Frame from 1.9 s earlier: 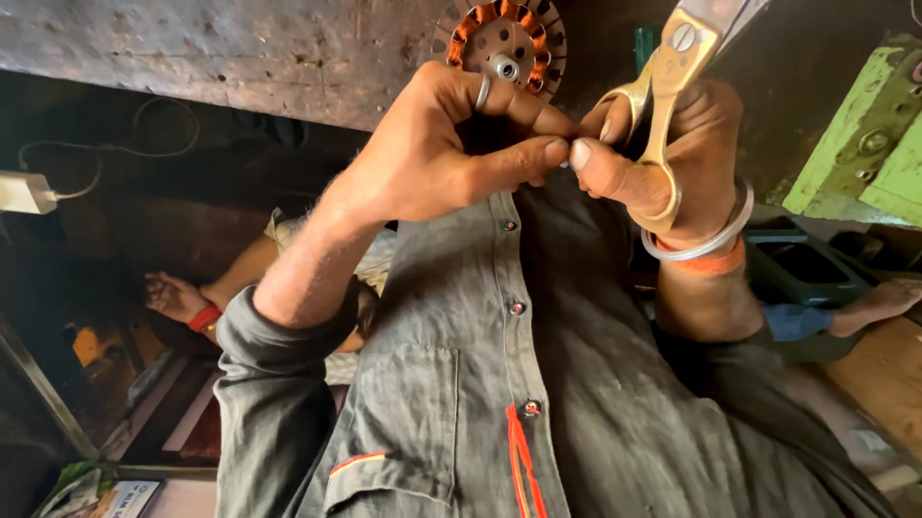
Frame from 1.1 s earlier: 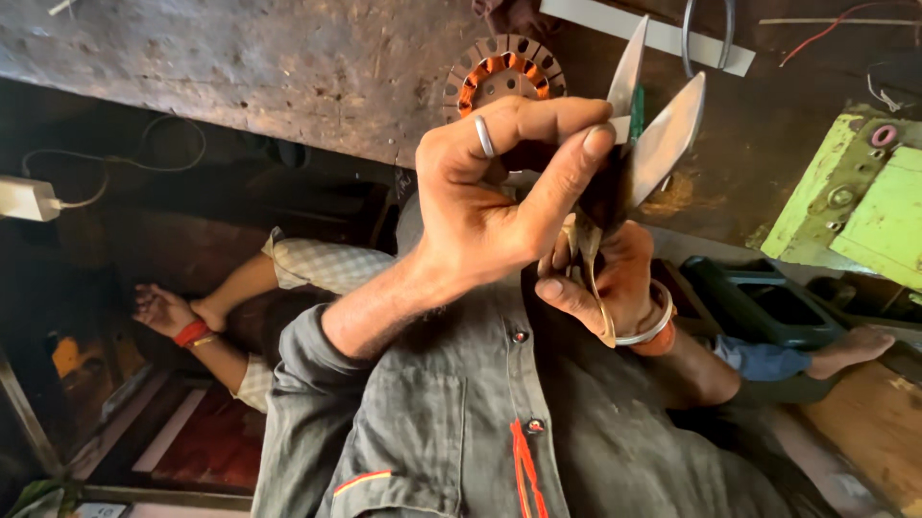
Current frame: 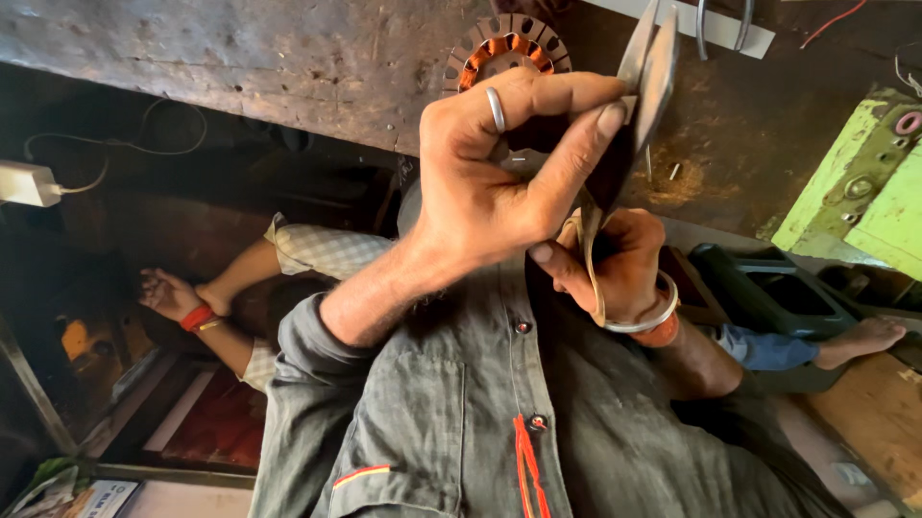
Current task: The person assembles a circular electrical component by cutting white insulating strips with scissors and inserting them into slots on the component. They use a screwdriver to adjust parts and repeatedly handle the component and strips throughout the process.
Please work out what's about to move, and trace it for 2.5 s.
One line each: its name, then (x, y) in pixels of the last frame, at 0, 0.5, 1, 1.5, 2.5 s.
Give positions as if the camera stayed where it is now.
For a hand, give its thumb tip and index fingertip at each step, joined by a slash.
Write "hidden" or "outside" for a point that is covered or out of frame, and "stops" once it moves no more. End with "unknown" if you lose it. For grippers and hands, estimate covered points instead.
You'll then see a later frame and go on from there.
brass-handled scissors: (612, 180) (718, 163) (701, 152) stops
small white insulating strip piece: (628, 108) (483, 170) (548, 214) (502, 196) (564, 94)
left hand: (604, 114)/(603, 100) (466, 175)/(472, 153) (536, 221)/(534, 199) (483, 202)/(475, 183) (449, 139)/(420, 108)
right hand: (537, 249)/(566, 271) (682, 200)/(718, 214) (595, 225)/(590, 197) (551, 199)/(551, 197) (565, 101)/(576, 87)

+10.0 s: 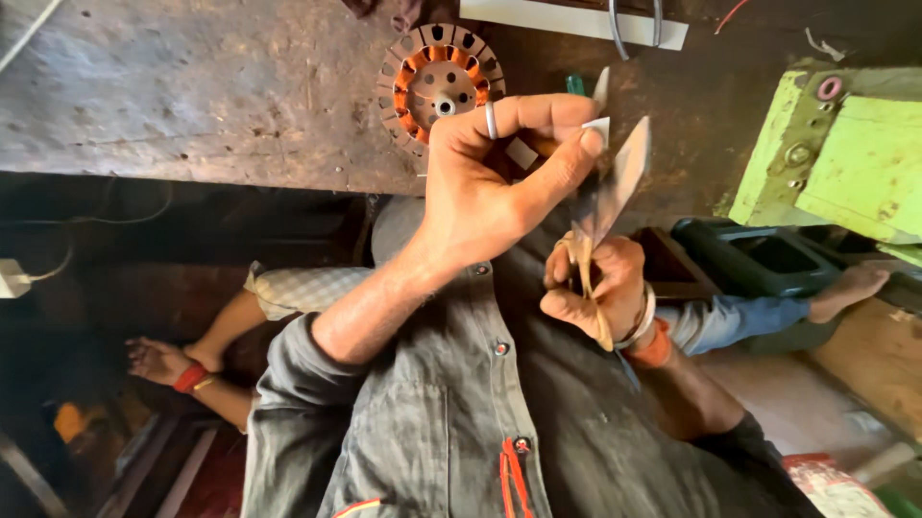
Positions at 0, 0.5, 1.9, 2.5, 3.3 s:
brass-handled scissors: (595, 216) (592, 210) (718, 115) (693, 110) (693, 110)
small white insulating strip piece: (596, 131) (602, 119) (576, 197) (530, 173) (486, 115)
round stator with copper coils: (441, 89) (441, 89) (441, 89) (441, 89) (471, 88)
left hand: (589, 143)/(590, 120) (592, 132)/(593, 101) (567, 207)/(566, 197) (513, 182)/(525, 170) (481, 174)/(371, 93)
right hand: (547, 295)/(566, 271) (534, 275)/(561, 271) (662, 154)/(710, 151) (536, 186)/(535, 170) (492, 114)/(500, 109)

